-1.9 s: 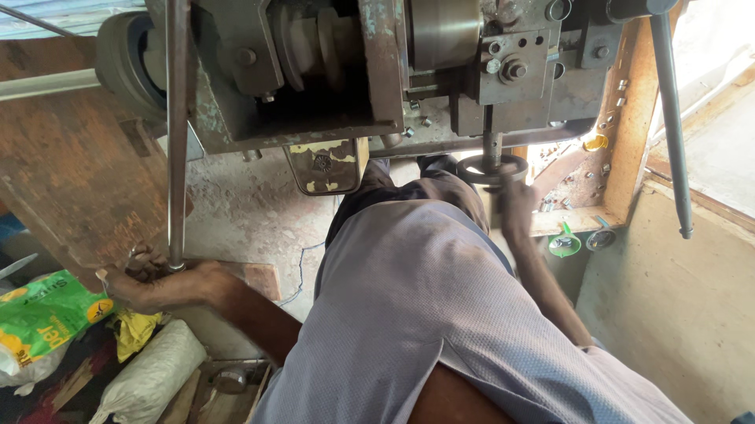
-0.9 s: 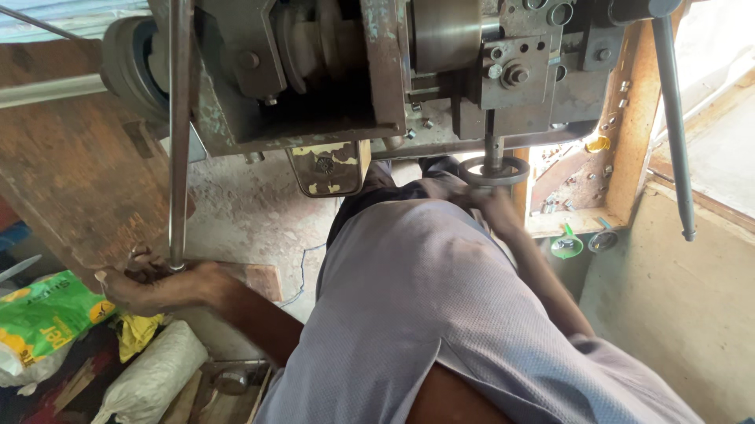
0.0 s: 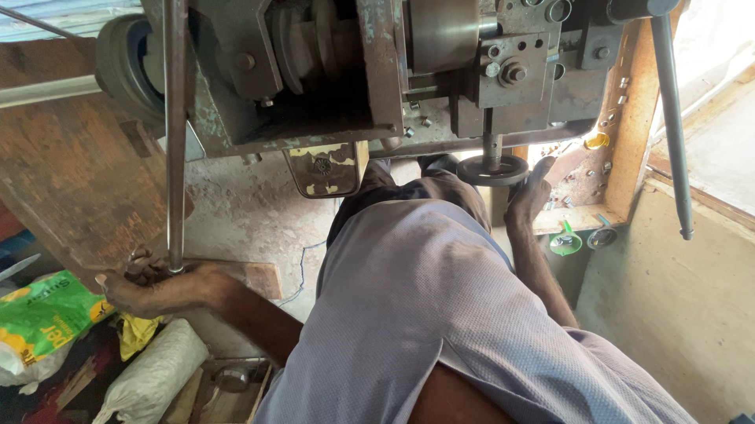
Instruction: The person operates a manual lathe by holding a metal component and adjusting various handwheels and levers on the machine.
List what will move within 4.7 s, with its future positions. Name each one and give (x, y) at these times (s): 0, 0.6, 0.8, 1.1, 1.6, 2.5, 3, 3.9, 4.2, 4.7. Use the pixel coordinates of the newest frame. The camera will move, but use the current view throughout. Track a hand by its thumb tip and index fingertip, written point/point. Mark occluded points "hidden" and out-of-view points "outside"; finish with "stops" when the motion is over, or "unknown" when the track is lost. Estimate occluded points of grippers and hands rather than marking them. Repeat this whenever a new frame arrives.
left hand: (111, 281)/(108, 265) (111, 278)/(107, 259) (109, 278)/(103, 260) (114, 284)/(124, 265) (107, 283)/(110, 264) (113, 281)/(109, 260) (116, 285)/(115, 258) (108, 284)/(115, 263) (114, 285)/(119, 263) (119, 284)/(112, 264)
right hand: (554, 162)/(519, 187) (477, 177)/(474, 180) (490, 172)/(484, 176) (470, 179)/(463, 183) (486, 188)/(480, 191) (557, 158)/(512, 176) (480, 173)/(474, 173) (477, 190)/(472, 188) (474, 182)/(470, 176) (557, 160)/(515, 178)

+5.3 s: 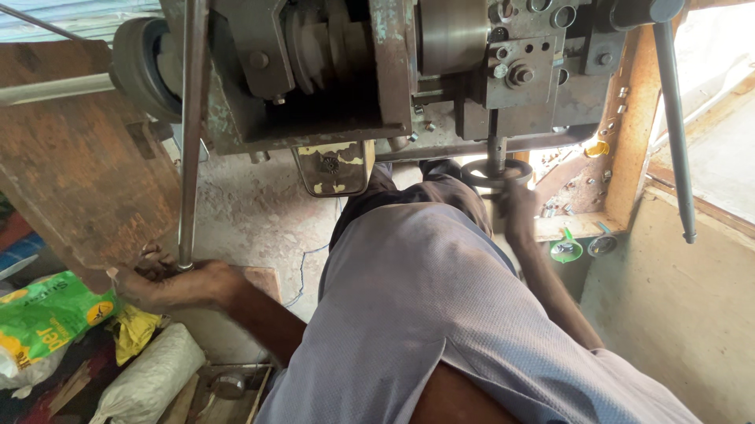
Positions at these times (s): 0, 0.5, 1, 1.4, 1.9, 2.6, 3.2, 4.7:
left hand: (118, 276)/(124, 256) (118, 278)/(116, 257) (112, 278)/(114, 263) (114, 278)/(117, 258) (115, 279)/(117, 258) (117, 279)/(129, 263) (131, 279)/(147, 268) (117, 276)/(121, 259)
right hand: (515, 175)/(492, 190) (487, 198)/(479, 195) (474, 191)/(472, 193) (482, 188)/(471, 192) (558, 166)/(514, 181) (479, 178)/(478, 183) (495, 177)/(490, 177) (558, 164)/(518, 187)

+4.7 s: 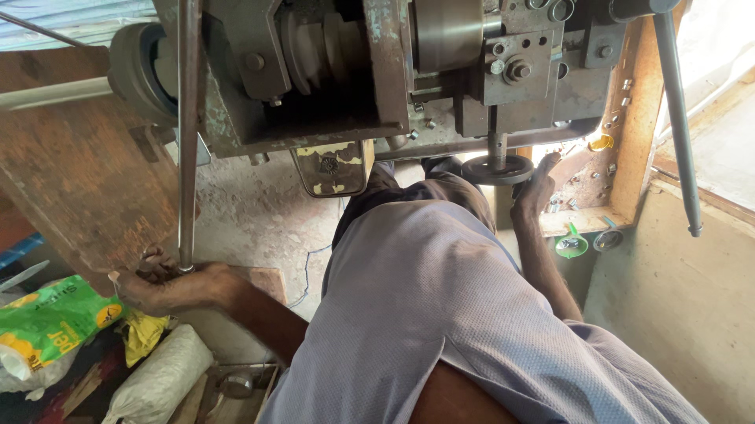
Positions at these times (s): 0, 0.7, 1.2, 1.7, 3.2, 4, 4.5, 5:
right hand: (560, 156)/(520, 181) (508, 190)/(493, 194) (469, 179)/(467, 170) (484, 182)/(475, 192) (473, 184)/(465, 187) (478, 182)/(472, 183) (558, 158)/(512, 172) (528, 166)/(505, 184)

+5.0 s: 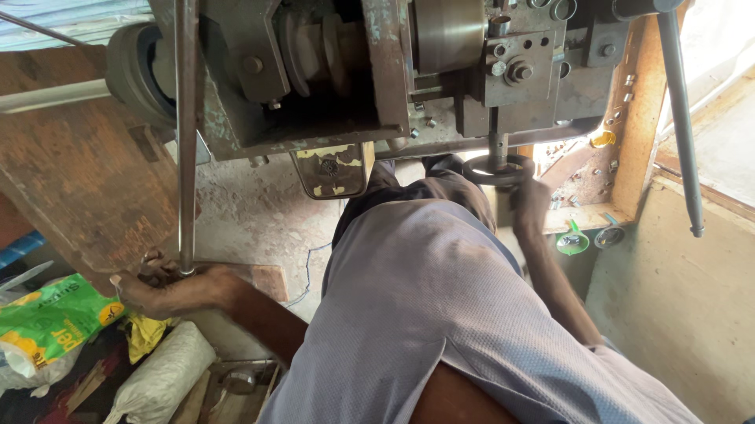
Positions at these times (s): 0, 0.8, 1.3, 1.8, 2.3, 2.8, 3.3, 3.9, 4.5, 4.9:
left hand: (123, 284)/(127, 266) (129, 283)/(145, 269) (117, 286)/(117, 269) (117, 283)/(127, 268) (121, 286)/(124, 268) (120, 281)/(132, 268) (122, 287)/(127, 270) stops
right hand: (530, 165)/(507, 182) (490, 171)/(491, 165) (487, 178)/(484, 169) (555, 159)/(513, 177) (547, 160)/(513, 185) (511, 194)/(498, 196) (473, 183)/(468, 178) (519, 171)/(499, 173) (561, 157)/(517, 178) (473, 177)/(470, 180)

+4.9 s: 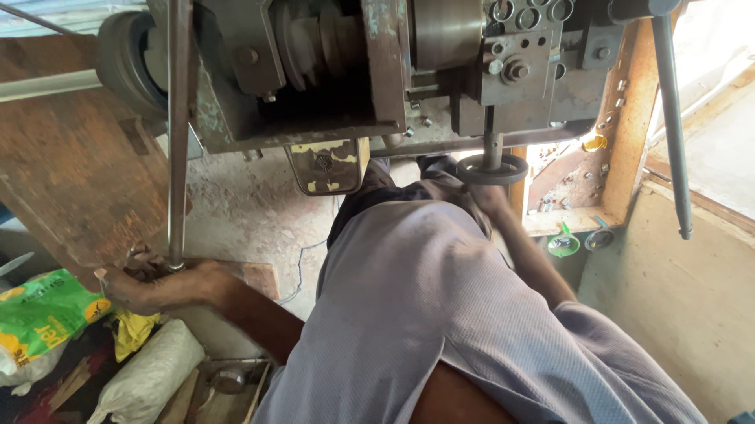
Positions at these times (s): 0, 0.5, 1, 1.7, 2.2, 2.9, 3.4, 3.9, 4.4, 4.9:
left hand: (108, 276)/(111, 257) (139, 277)/(121, 267) (107, 278)/(114, 264) (109, 276)/(106, 260) (115, 278)/(112, 259) (122, 272)/(141, 261) (111, 276)/(104, 256) stops
right hand: (468, 171)/(465, 174) (492, 170)/(486, 168) (506, 177)/(499, 174) (555, 154)/(513, 178) (527, 159)/(502, 161) (474, 185)/(470, 172) (502, 178)/(493, 177) (547, 155)/(510, 157) (558, 151)/(513, 171) (489, 173)/(483, 175)

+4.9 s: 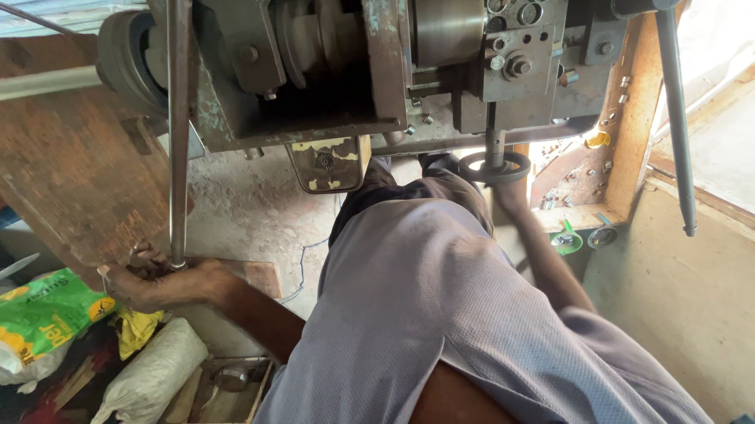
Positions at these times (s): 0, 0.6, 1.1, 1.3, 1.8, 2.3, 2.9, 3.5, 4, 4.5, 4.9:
left hand: (114, 276)/(109, 255) (112, 281)/(133, 266) (107, 275)/(107, 262) (110, 277)/(110, 261) (109, 274)/(115, 260) (113, 274)/(114, 259) (121, 275)/(134, 259) (112, 275)/(110, 260) (114, 273)/(120, 258) (111, 274)/(125, 262) (113, 273)/(116, 257)
right hand: (489, 174)/(483, 176) (480, 172)/(478, 170) (468, 188)/(463, 185) (532, 164)/(506, 169) (558, 155)/(514, 174) (471, 169)/(469, 169) (493, 173)/(487, 163) (475, 183)/(469, 183) (559, 157)/(515, 167) (505, 170)/(487, 180) (504, 191)/(493, 193)

